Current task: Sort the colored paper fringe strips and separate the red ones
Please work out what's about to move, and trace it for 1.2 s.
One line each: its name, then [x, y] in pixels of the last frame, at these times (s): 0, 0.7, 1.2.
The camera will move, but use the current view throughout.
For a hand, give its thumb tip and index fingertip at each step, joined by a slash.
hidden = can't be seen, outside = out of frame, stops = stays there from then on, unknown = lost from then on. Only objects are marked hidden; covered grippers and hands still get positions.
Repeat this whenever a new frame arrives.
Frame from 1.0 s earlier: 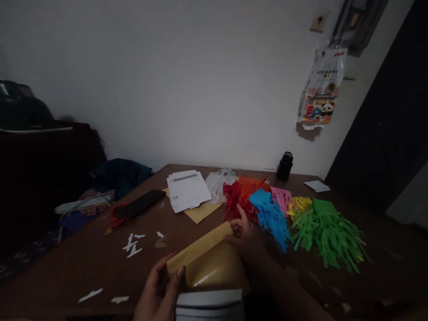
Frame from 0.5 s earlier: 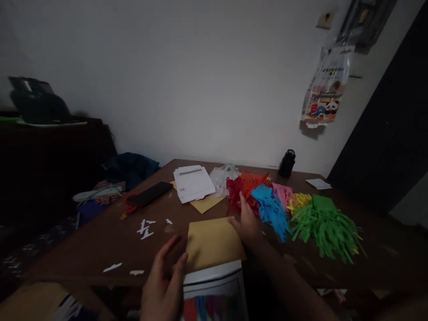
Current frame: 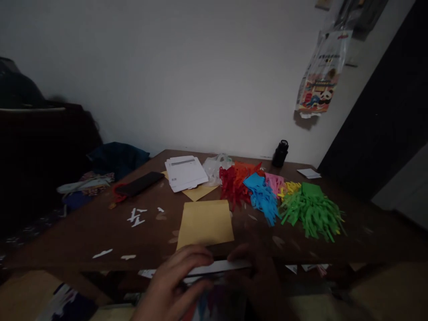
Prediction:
white printed craft packet: [214, 290] [206, 304] [210, 303]
left hand: [209, 272]/[211, 268] [205, 281]/[208, 287] [207, 280]/[210, 289]
right hand: [230, 277]/[228, 260] [223, 297]/[219, 290] [226, 285]/[219, 278]

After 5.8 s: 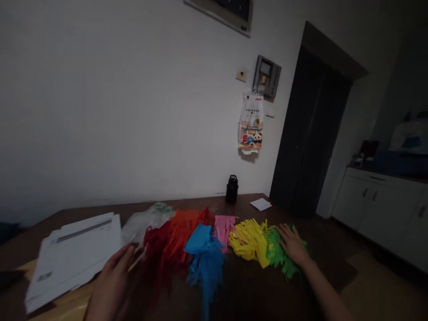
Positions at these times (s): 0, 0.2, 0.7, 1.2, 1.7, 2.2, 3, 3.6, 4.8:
long red paper fringe sheet: hidden hidden hidden hidden hidden hidden [172, 258] [175, 259] [197, 240]
red paper fringe bundle: [160, 253] [160, 253] [166, 254] [174, 251] [172, 248] [170, 251] [165, 249] [168, 250] [172, 237]
orange paper fringe bundle: [188, 227] [188, 227] [182, 222] [192, 219] [204, 216] stops
left hand: [134, 243]/[135, 240] [147, 230]/[145, 229] [162, 236]/[163, 236] [157, 235]/[158, 235] [163, 235]/[166, 232] [173, 229]/[175, 226] [173, 235]/[173, 239] [179, 236]/[180, 240] [169, 225]/[171, 226]
right hand: [278, 239]/[273, 228] [257, 238]/[253, 226] [176, 226]/[181, 219] unknown

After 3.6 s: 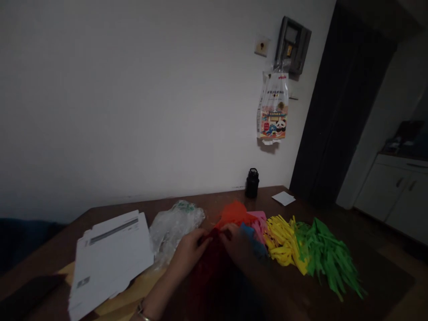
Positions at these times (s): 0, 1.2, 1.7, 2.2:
long red paper fringe sheet: [210, 263] [229, 241] [265, 215] [238, 248]
red paper fringe bundle: [205, 259] [208, 245] [194, 234] [189, 251]
left hand: [211, 238]/[212, 242] [199, 226]/[201, 227] [175, 215]/[170, 214] outside/[179, 303]
right hand: [224, 235]/[220, 232] [250, 212]/[247, 217] [291, 205]/[286, 206] [255, 229]/[253, 231]

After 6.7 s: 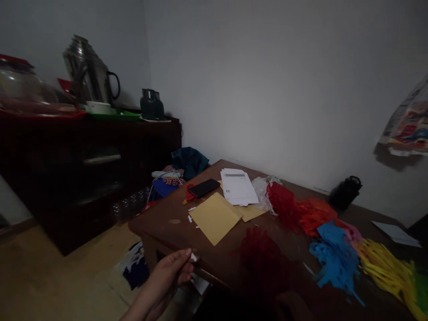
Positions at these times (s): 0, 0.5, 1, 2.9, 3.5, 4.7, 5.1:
left hand: [198, 251]/[195, 253] [179, 224]/[178, 206] [256, 288]/[274, 285] [221, 220]/[218, 212] [260, 274]/[262, 284] [264, 287]/[270, 285] [265, 284]/[268, 293]

